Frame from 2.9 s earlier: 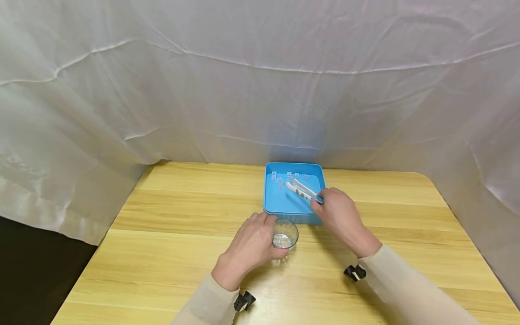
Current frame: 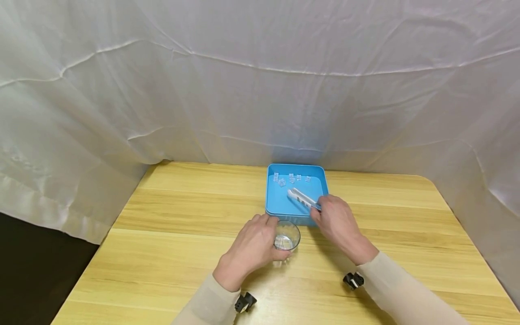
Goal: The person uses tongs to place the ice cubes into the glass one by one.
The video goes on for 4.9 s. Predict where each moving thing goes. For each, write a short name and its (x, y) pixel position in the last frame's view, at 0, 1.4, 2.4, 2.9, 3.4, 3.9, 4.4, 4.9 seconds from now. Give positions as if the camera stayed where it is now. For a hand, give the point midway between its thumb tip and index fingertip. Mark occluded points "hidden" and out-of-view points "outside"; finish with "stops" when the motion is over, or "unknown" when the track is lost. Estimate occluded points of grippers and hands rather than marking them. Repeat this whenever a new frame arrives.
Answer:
white and gold tongs: (308, 201) (319, 230) (318, 242) (318, 243) (318, 241) (321, 217) (315, 201) (310, 197)
small clear ice cube: (290, 191) (291, 218) (289, 230) hidden hidden hidden hidden hidden
right hand: (318, 211) (335, 242) (331, 251) (331, 251) (332, 249) (336, 228) (329, 210) (324, 207)

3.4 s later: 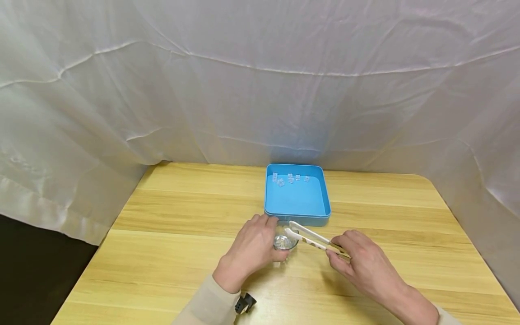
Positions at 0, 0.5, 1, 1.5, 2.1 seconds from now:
white and gold tongs: (316, 240) (319, 217) (314, 200) (309, 197) (305, 193)
right hand: (331, 249) (334, 228) (328, 209) (322, 207) (316, 203)

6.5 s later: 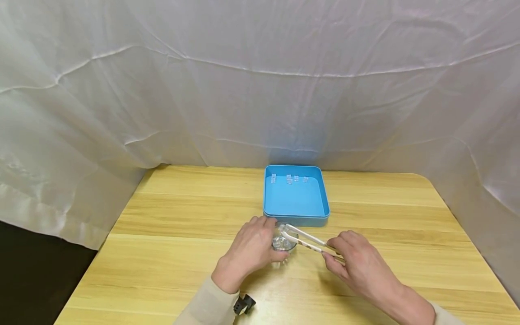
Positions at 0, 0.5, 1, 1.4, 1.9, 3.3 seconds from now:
white and gold tongs: (313, 243) (313, 244) (313, 243) (313, 243) (313, 227) (299, 190)
right hand: (328, 251) (328, 252) (328, 251) (328, 250) (327, 236) (309, 199)

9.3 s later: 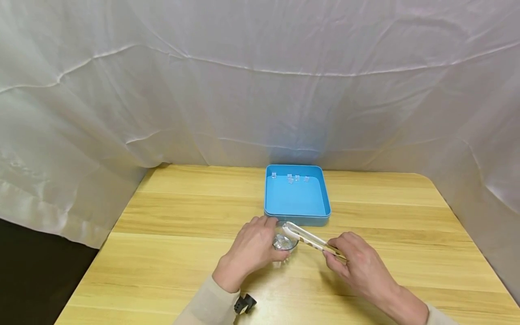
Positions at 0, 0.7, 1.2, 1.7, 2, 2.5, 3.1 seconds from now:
white and gold tongs: (314, 241) (315, 240) (315, 241) (316, 234) (315, 220) (308, 191) (305, 185)
right hand: (327, 249) (327, 249) (328, 248) (330, 244) (330, 232) (321, 203) (316, 193)

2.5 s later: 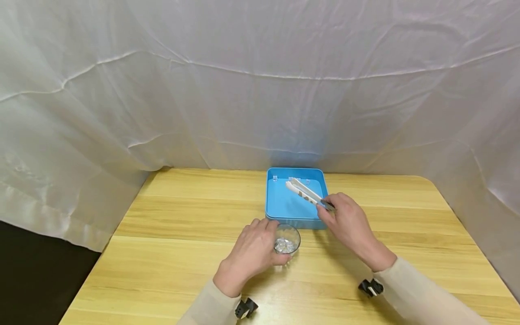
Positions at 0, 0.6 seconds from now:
right hand: (322, 206) (317, 196)

